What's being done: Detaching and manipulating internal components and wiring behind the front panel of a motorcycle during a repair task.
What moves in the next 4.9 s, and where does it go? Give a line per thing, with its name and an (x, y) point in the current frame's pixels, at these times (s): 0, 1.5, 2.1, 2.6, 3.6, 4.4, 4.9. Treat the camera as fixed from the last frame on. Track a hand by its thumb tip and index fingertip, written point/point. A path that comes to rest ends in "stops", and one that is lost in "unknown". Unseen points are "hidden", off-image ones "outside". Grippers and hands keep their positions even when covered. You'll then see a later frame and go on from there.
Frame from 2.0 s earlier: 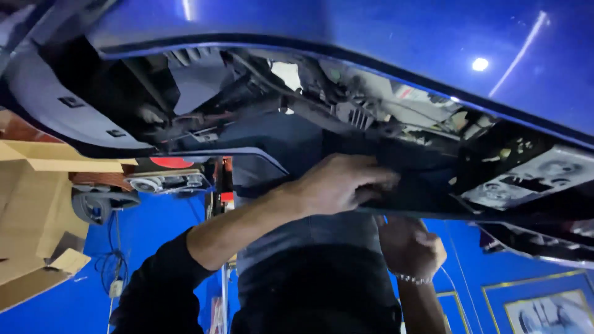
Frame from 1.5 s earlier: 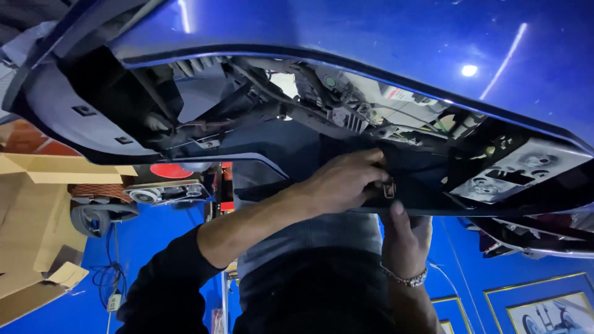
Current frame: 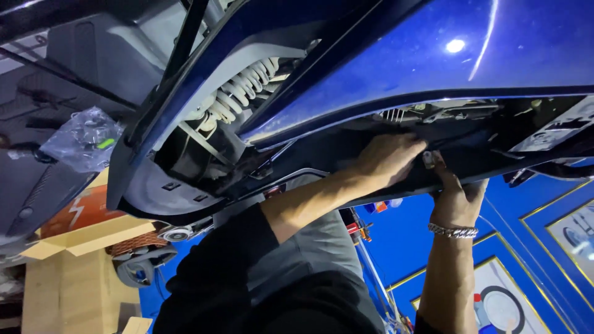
small metal retaining clip: hidden hidden (23, 119) (384, 181) hidden hidden hidden
left hand: (409, 156)/(418, 150) (30, 196)/(25, 192) (3, 117)/(1, 116) (382, 188)/(384, 185) (412, 168)/(433, 155) (412, 169)/(411, 161) (410, 170)/(405, 169)
right hand: (435, 160)/(461, 148) (431, 152)/(465, 157) (431, 161)/(462, 165) (431, 161)/(468, 160) (426, 160)/(444, 148) stops

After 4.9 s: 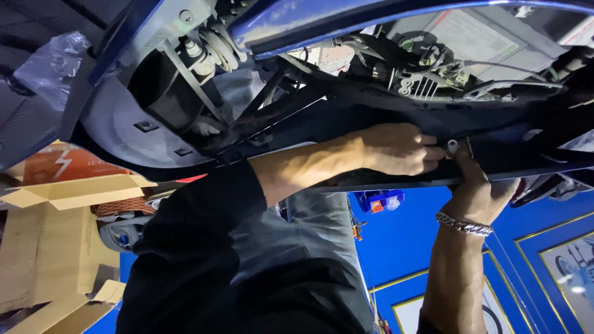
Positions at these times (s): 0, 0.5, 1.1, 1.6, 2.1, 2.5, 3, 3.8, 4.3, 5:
left hand: (434, 160)/(428, 159) (452, 143)/(484, 143) (431, 147)/(478, 142) (441, 140)/(485, 136) (440, 162)/(442, 161) (429, 164)/(435, 161) (415, 160)/(415, 164) (433, 158)/(434, 160) (432, 160)/(434, 157) (433, 163)/(426, 160)
right hand: (455, 148)/(480, 142) (460, 151)/(491, 131) (504, 179)/(485, 156) (519, 198)/(480, 160) (460, 149)/(483, 141) (460, 149)/(480, 142) (459, 147)/(484, 141) (456, 145)/(488, 132) (458, 147)/(492, 131) (454, 144)/(487, 128)

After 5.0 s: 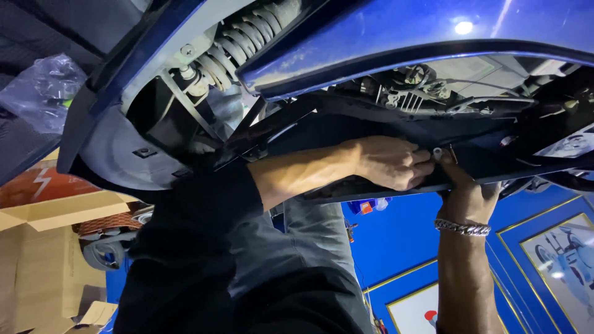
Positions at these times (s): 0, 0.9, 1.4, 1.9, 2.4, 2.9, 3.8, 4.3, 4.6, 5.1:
left hand: (420, 171)/(413, 168) (421, 163)/(412, 164) (428, 170)/(459, 149) (432, 165)/(446, 159) (425, 160)/(451, 152) (419, 158)/(407, 156) (436, 165)/(419, 174) (426, 168)/(430, 167) (419, 171)/(421, 168) (411, 174)/(404, 173)
right hand: (439, 155)/(467, 138) (442, 154)/(466, 142) (441, 157)/(462, 140) (443, 157)/(461, 136) (442, 164)/(462, 144) (492, 194)/(462, 168) (454, 162)/(469, 150) (452, 159)/(469, 144) (450, 161)/(469, 147) (449, 156)/(470, 147)

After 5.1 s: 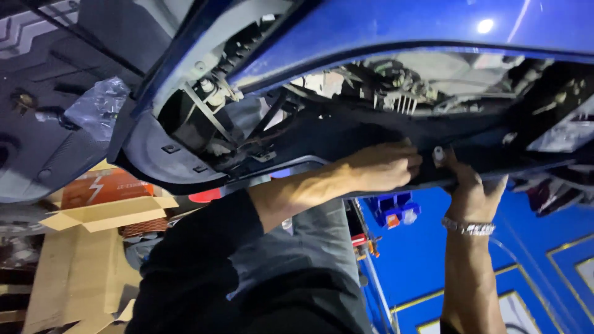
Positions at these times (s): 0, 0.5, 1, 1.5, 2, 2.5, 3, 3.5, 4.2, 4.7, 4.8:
metal seat lock with bracket: (443, 156) (434, 150) stops
left hand: (414, 172)/(408, 171) (407, 150)/(406, 149) (396, 150)/(395, 155) (397, 156)/(396, 152) (394, 150)/(396, 149) (392, 151)/(401, 151) (396, 151)/(401, 151) (396, 152)/(391, 156) (390, 157)/(390, 159) (399, 153)/(396, 156) (406, 156)/(400, 159)
right hand: (442, 150)/(463, 141) (437, 153)/(455, 146) (451, 183)/(441, 159) (450, 182)/(438, 155) (448, 182)/(438, 157) (445, 177)/(434, 156) (439, 170)/(429, 157) (443, 177)/(435, 156) (447, 179)/(434, 160) (436, 175)/(435, 154) (435, 172)/(434, 153)

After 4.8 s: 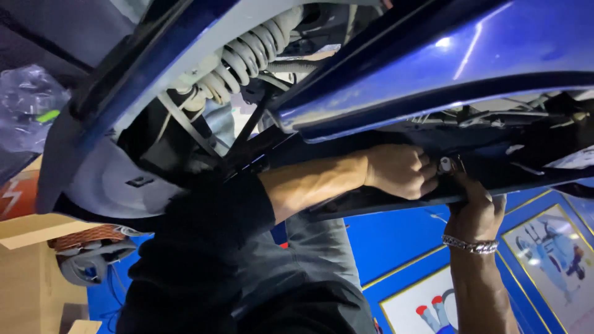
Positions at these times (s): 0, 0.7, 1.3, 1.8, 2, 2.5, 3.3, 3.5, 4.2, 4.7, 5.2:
metal seat lock with bracket: (449, 164) (454, 166) (457, 167) (461, 164) (456, 159) (456, 167) (456, 165) (458, 164) (461, 168) stops
left hand: (432, 174)/(425, 176) (444, 163)/(474, 158) (447, 173)/(440, 168) (438, 176)/(432, 173) (416, 172)/(408, 174) (437, 181)/(427, 171) (454, 176)/(436, 165) (458, 187)/(459, 186) (421, 183)/(432, 178) (437, 186)/(439, 180) (493, 192)/(489, 182)
right hand: (450, 186)/(452, 167) (464, 176)/(470, 167) (466, 174)/(475, 168) (462, 171)/(478, 158) (461, 172)/(480, 162) (468, 170)/(498, 159) (473, 172)/(505, 163) (469, 175)/(501, 168) (471, 170)/(511, 162) (512, 189)/(516, 171) (456, 174)/(449, 174)

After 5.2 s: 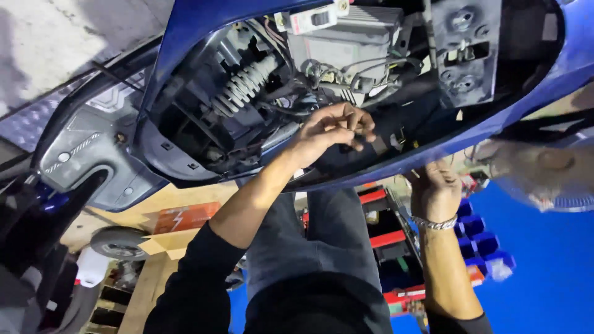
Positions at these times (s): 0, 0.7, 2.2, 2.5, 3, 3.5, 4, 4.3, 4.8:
left hand: (357, 136)/(355, 131) (412, 130)/(388, 134) (378, 128)/(382, 127) (371, 140)/(384, 119) (363, 125)/(377, 118) (366, 142)/(371, 120) (377, 136)/(369, 127) (387, 127)/(377, 135) (387, 119)/(372, 137)
right hand: (429, 161)/(423, 163) (422, 163)/(421, 158) (423, 159)/(422, 159) (422, 162)/(419, 159) (414, 153)/(411, 145) (409, 151)/(407, 138) (412, 154)/(412, 141) (407, 149)/(407, 139) (406, 148)/(407, 139)

